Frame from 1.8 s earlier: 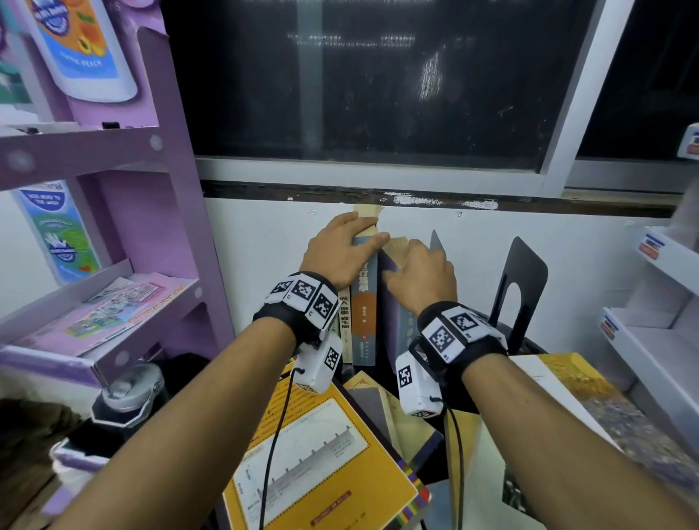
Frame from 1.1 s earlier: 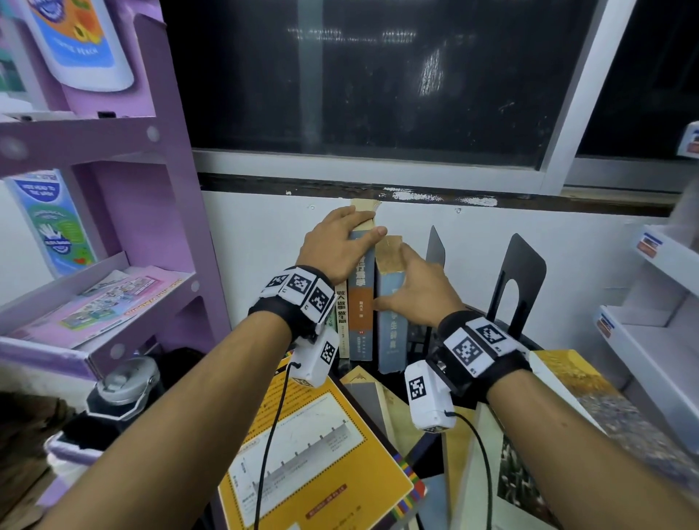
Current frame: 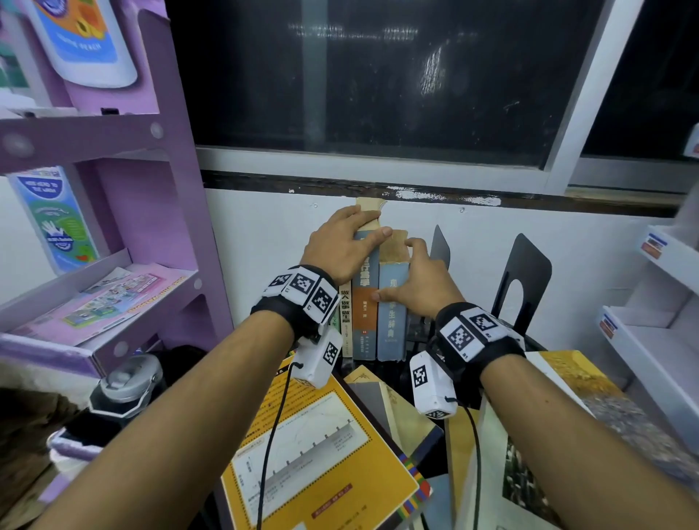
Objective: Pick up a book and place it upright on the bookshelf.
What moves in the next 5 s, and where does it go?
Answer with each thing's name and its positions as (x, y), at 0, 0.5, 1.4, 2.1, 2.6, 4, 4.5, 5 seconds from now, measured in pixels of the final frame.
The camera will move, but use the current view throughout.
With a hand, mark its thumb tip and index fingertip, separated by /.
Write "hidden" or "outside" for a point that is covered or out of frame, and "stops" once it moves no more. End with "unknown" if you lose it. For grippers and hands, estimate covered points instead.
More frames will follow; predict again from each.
book with yellow and gray painting cover: (606, 415) (606, 415) (606, 415) (596, 456) (565, 396) (517, 375) (499, 303) (481, 275)
left hand: (386, 224)/(376, 209) (379, 233)/(378, 226) (512, 356)/(478, 346) (533, 386)/(493, 380) (522, 334)/(485, 306) (464, 284)/(451, 250) (417, 249)/(396, 217) (406, 261)/(392, 248)
right hand: (371, 295)/(405, 242) (401, 291)/(415, 262) (578, 388)/(597, 351) (601, 430)/(612, 402) (575, 383)/(608, 335) (544, 310)/(550, 275) (505, 231)/(532, 214) (486, 210)/(516, 192)

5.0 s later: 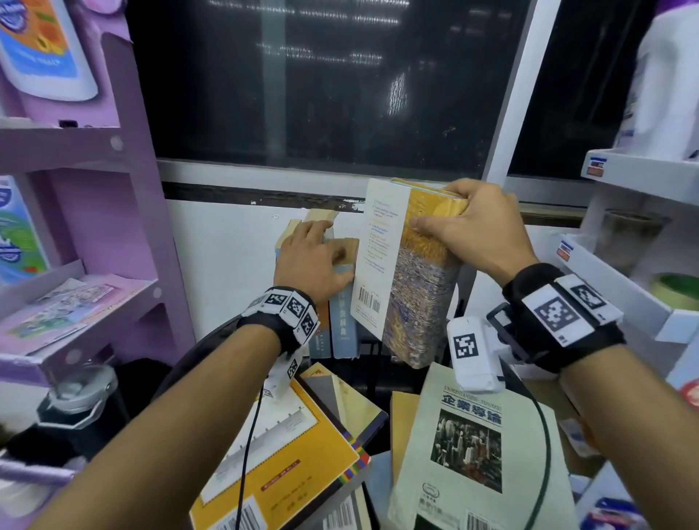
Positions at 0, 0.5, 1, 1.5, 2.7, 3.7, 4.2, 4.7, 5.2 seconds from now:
book with yellow and gray painting cover: (407, 271) (404, 257) (392, 252) (378, 273) (374, 293) (372, 290) (372, 291) (366, 315) (359, 313)
left hand: (354, 264)/(342, 253) (352, 266)/(340, 257) (353, 267)/(341, 257) (334, 257)/(297, 215) (347, 275)/(327, 226) (345, 275)/(325, 225) (338, 277)/(321, 226) (292, 294)/(278, 247) (225, 368)/(212, 357)
right hand: (410, 216)/(433, 202) (408, 194)/(431, 182) (400, 196)/(422, 191) (378, 223)/(400, 221) (355, 302)/(378, 250) (358, 294)/(379, 235) (363, 282)/(375, 251) (348, 284)/(358, 248) (270, 389)/(300, 342)

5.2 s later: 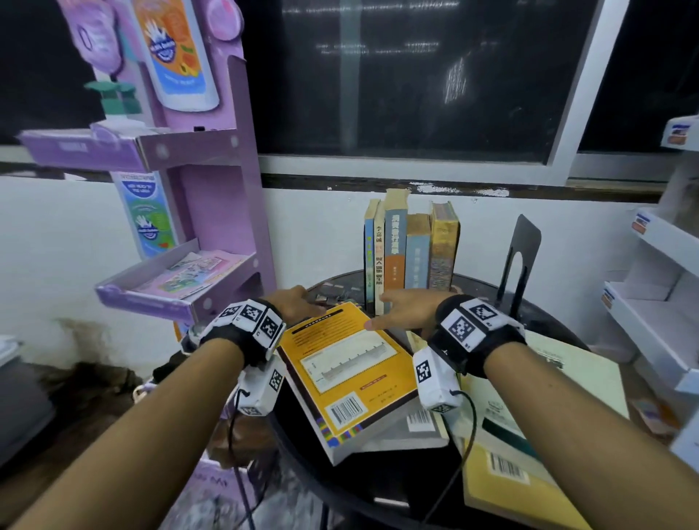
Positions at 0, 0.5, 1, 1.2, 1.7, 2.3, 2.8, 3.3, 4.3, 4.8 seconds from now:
orange book with dark spine: (346, 372) (348, 373) (346, 372) (348, 368) (369, 325) (394, 287) (400, 295) (433, 286) (562, 196) (512, 223)
left hand: (324, 309)/(311, 304) (316, 338)/(302, 337) (314, 334)/(292, 340) (319, 325)/(297, 324) (346, 273)/(318, 254) (375, 245)/(357, 208) (379, 230)/(362, 205) (412, 208)/(402, 191) (458, 217)/(451, 203) (467, 222)/(451, 207)
right hand: (362, 321)/(381, 294) (357, 368)/(375, 341) (359, 369)/(376, 344) (363, 365)/(372, 339) (382, 336)/(403, 279) (424, 265)/(428, 239) (435, 259)/(435, 221) (465, 237)/(458, 193) (587, 145)/(609, 109) (519, 184)/(536, 156)

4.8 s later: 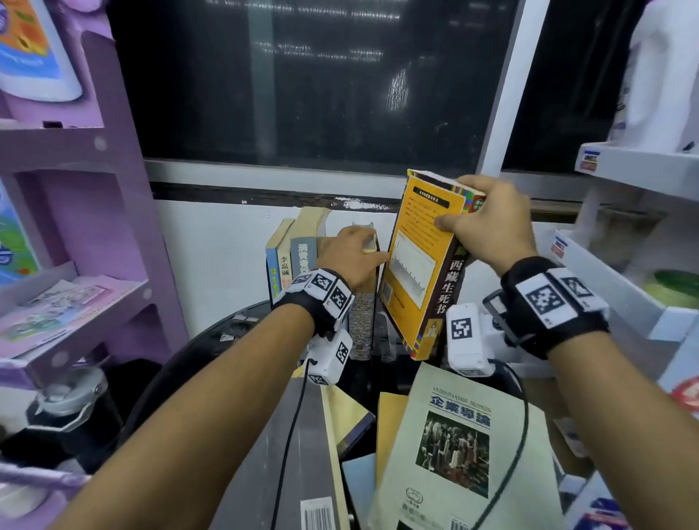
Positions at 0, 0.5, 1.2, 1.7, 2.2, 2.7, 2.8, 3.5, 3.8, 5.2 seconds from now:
orange book with dark spine: (428, 262) (403, 272) (389, 283) (385, 288) stops
pale green book with city photo: (461, 459) (461, 459) (461, 459) (461, 459) (461, 459) (461, 459) (461, 459) (461, 459) (461, 459) (444, 422)
left hand: (387, 251)/(372, 231) (380, 254)/(374, 228) (381, 283)/(374, 230) (380, 282)/(371, 232) (381, 278)/(370, 230) (382, 282)/(369, 231) (381, 285)/(368, 234) (388, 313)/(369, 270) (423, 363)/(398, 333) (423, 412)/(430, 385)
right hand: (437, 213)/(455, 181) (404, 220)/(417, 191) (374, 223)/(392, 207) (373, 224)/(387, 216) (373, 228)/(381, 218) (375, 239)/(388, 217) (375, 245)/(386, 220) (414, 324)/(431, 297) (477, 376)/(495, 368) (494, 391)/(511, 316)

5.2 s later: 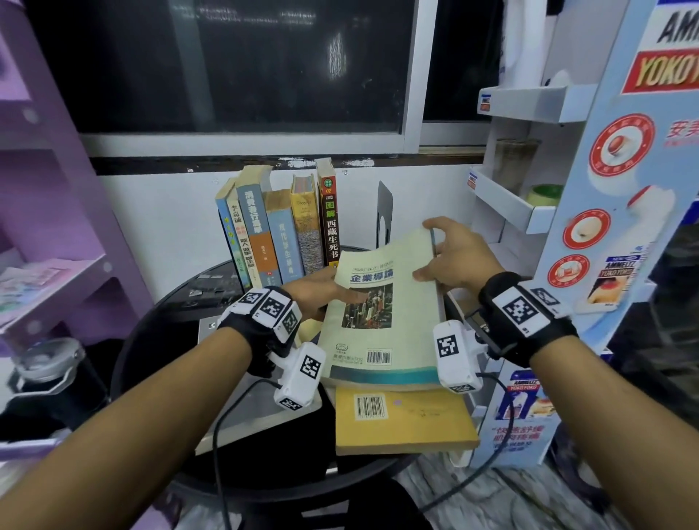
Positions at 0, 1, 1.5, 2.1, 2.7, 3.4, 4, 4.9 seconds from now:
pale green book with city photo: (382, 311) (382, 263) (380, 233) (352, 215) (343, 212) (340, 211) (335, 209) (333, 206)
left hand: (364, 303)/(369, 286) (371, 187)/(364, 185) (338, 169)/(331, 155) (337, 180)/(326, 171) (333, 182)/(329, 169) (332, 181)/(331, 165) (330, 180)/(328, 164) (324, 193)/(320, 172)
right hand: (412, 276)/(421, 223) (394, 210)/(403, 166) (388, 186)/(392, 155) (358, 187)/(362, 170) (346, 188)/(351, 174) (335, 222)/(341, 171) (336, 218)/(339, 167) (335, 217)/(342, 177)

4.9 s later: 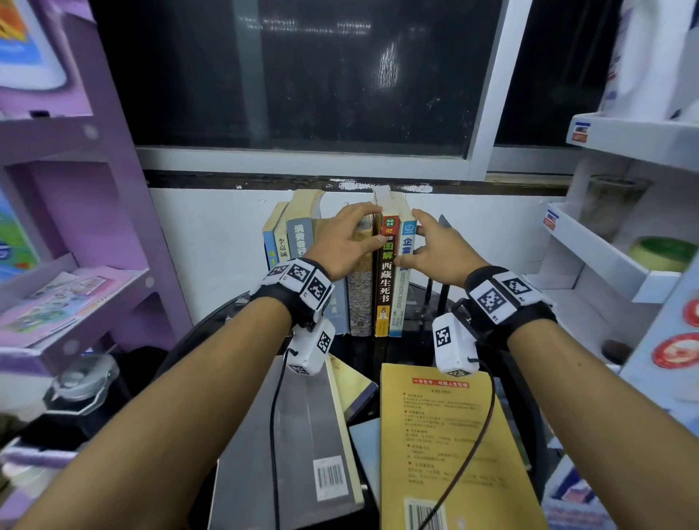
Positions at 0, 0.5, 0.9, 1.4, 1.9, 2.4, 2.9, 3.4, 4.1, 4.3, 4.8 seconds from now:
pale green book with city photo: (403, 271) (388, 314) stops
gray book with barcode: (286, 443) (286, 443) (286, 443) (288, 422) (283, 421) (284, 396) (291, 341) (328, 349) (441, 325) (456, 321) (450, 300)
left hand: (382, 234)/(380, 208) (347, 282)/(348, 260) (289, 353)/(281, 333) (272, 388)/(247, 360) (269, 389)/(246, 349) (264, 359)/(250, 335) (264, 294)/(258, 273) (304, 290)/(308, 264) (403, 224)/(395, 207) (410, 214)/(404, 201) (426, 228)/(413, 210)
right hand: (393, 261)/(404, 215) (366, 319)/(381, 271) (300, 375)/(329, 331) (292, 423)/(309, 386) (286, 428)/(307, 382) (286, 401)/(321, 319) (297, 323)/(328, 264) (343, 317)/(331, 285) (463, 279)/(452, 245) (475, 275)/(464, 246) (469, 257)/(459, 241)

